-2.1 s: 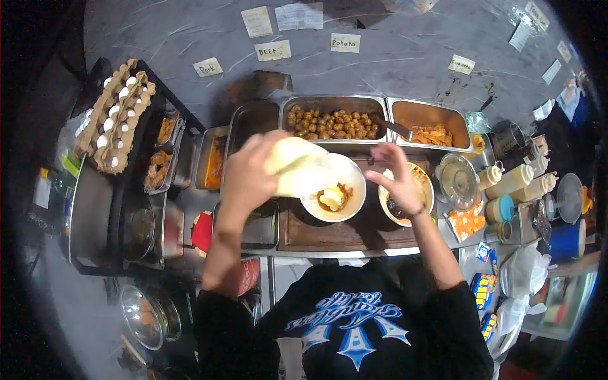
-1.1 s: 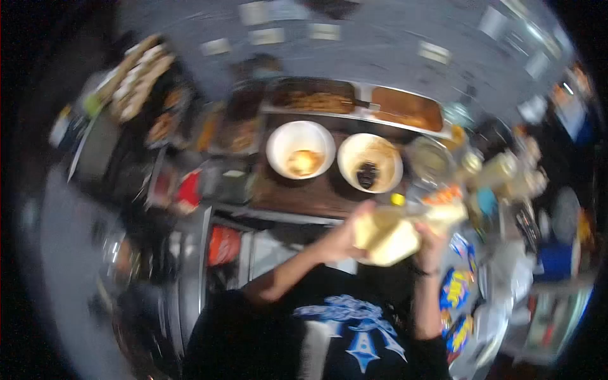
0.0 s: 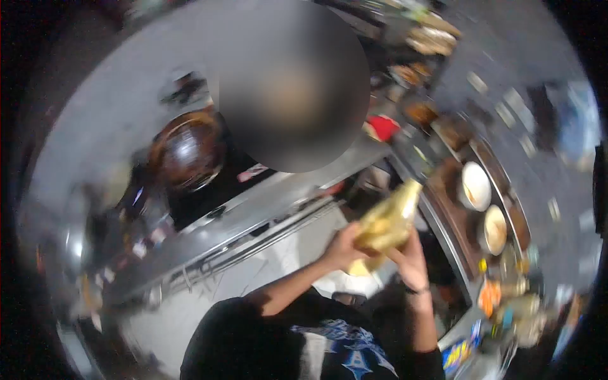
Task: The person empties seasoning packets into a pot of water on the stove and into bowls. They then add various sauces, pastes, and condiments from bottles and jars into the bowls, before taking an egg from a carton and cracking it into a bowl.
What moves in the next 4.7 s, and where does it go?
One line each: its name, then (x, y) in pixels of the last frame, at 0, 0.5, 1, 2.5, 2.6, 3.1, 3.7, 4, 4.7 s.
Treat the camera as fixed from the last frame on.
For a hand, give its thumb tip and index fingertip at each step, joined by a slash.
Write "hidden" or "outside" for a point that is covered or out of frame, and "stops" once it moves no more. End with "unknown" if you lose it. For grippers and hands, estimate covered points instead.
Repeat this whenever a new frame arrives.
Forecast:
large mayonnaise squeeze bottle: (385, 226) (376, 255) (363, 256) (247, 326) (244, 326) (238, 325) (266, 337) (322, 350) (473, 261)
left hand: (379, 256)/(375, 230) (350, 291)/(379, 256) (346, 288)/(337, 256) (103, 272)/(105, 276) (105, 276)/(106, 279) (103, 276)/(109, 280) (223, 332)/(219, 309) (311, 358)/(315, 324) (454, 247)/(459, 260)
right hand: (386, 246)/(398, 220) (394, 245)/(397, 232) (369, 251)/(377, 237) (247, 333)/(259, 323) (245, 333)/(258, 324) (236, 333)/(249, 324) (261, 346)/(267, 336) (315, 363)/(342, 350) (484, 265)/(488, 254)

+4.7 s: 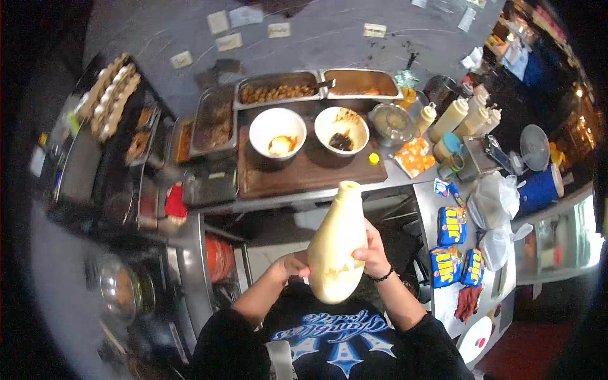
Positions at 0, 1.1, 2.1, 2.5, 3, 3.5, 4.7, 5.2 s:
large mayonnaise squeeze bottle: (338, 247) (376, 111) (426, 140) (366, 160) (334, 181) (316, 159) (433, 63) (417, 92)
yellow bottle cap: (373, 159) (373, 159) (373, 159) (373, 159) (364, 123) (357, 125) (440, 54) hidden
left hand: (304, 269)/(331, 247) (360, 129)/(355, 117) (409, 147)/(407, 134) (347, 170)/(373, 163) (300, 177)/(324, 182) (295, 148)/(317, 162) (309, 117)/(301, 115) (227, 106)/(217, 106)
right hand: (349, 253)/(346, 219) (381, 104)/(378, 90) (425, 142)/(437, 129) (393, 160)/(393, 151) (368, 122)/(363, 111) (344, 101)/(359, 119) (438, 48)/(444, 52) (437, 79)/(432, 71)

